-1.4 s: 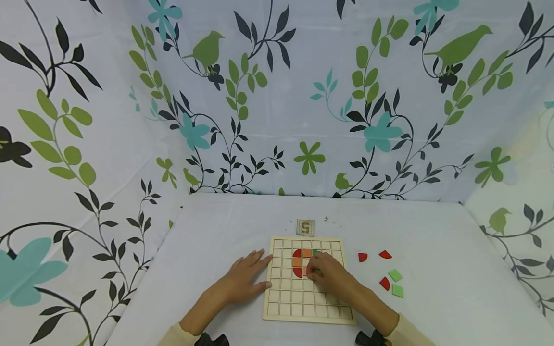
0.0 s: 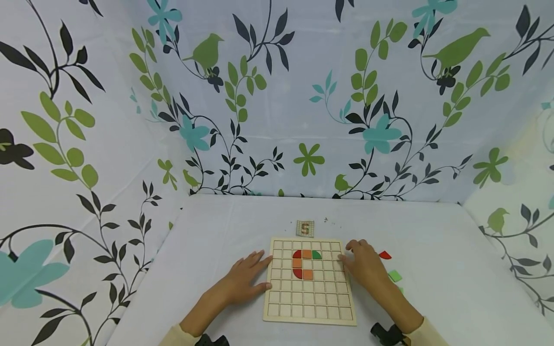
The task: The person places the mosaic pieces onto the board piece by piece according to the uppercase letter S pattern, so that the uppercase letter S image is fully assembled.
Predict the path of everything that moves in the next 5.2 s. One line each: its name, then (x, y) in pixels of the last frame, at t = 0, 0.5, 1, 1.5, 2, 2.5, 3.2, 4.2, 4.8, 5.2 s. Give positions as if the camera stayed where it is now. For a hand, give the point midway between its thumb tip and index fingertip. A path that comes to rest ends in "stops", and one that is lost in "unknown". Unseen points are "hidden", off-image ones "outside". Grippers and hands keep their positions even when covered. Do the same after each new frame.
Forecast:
red quarter-circle tile: (362, 257) (361, 256) (361, 253) (353, 248) (333, 258) (322, 271) (317, 274) stops
right hand: (337, 255) (353, 256) (355, 254) (346, 250) (325, 261) (315, 275) (312, 278) (326, 273) (389, 269) (390, 270)

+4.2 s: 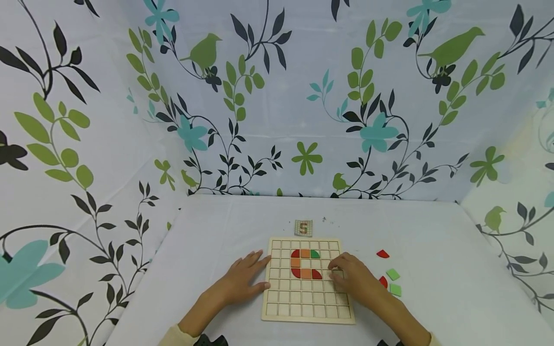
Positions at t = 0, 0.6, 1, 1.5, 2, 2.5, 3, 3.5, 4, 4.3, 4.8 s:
light green square tile: (393, 274) (392, 275) (394, 269) (393, 266) (387, 260) (343, 265) (318, 283) stops
right hand: (324, 272) (387, 268) (388, 269) (386, 267) (378, 259) (336, 266) (313, 288) (313, 289) (313, 289) (318, 286) (360, 277)

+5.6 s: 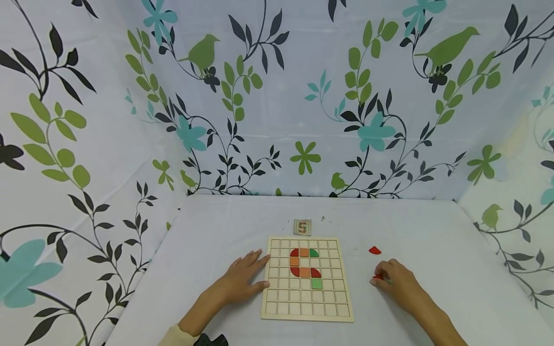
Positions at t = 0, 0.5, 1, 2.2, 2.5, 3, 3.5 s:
red quarter-circle tile: (379, 277) (375, 279) (363, 274) (319, 296) stops
right hand: (368, 280) (366, 281) (355, 277) (313, 298) stops

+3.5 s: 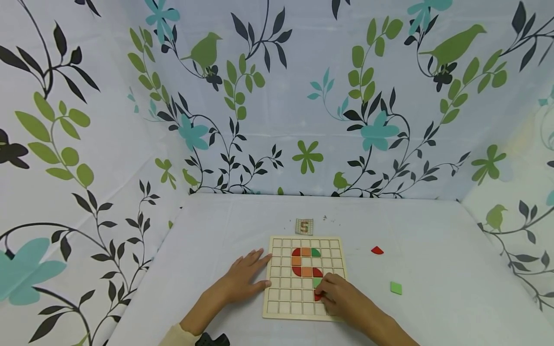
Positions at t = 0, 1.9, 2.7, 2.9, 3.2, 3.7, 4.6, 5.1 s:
light green square tile: (396, 287) (396, 287) (384, 278) (375, 271) (356, 264) (314, 284) (307, 296) (306, 296)
right hand: (313, 297) (387, 284) (375, 277) (365, 272) (347, 266) (307, 286) (303, 301) (303, 301)

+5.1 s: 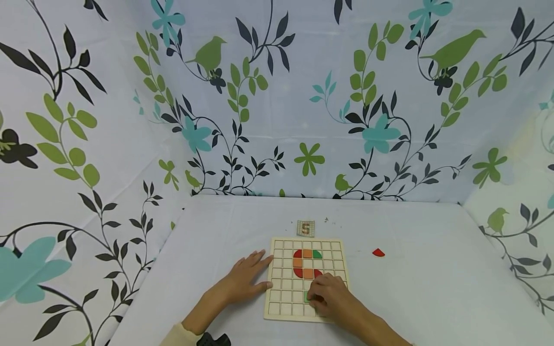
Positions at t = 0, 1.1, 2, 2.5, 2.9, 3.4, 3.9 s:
red quarter-circle tile: (378, 253) (375, 253) (372, 250) (356, 248) (328, 260) (297, 287) (297, 295)
right hand: (304, 303) (367, 255) (365, 253) (349, 251) (320, 261) (290, 288) (288, 296)

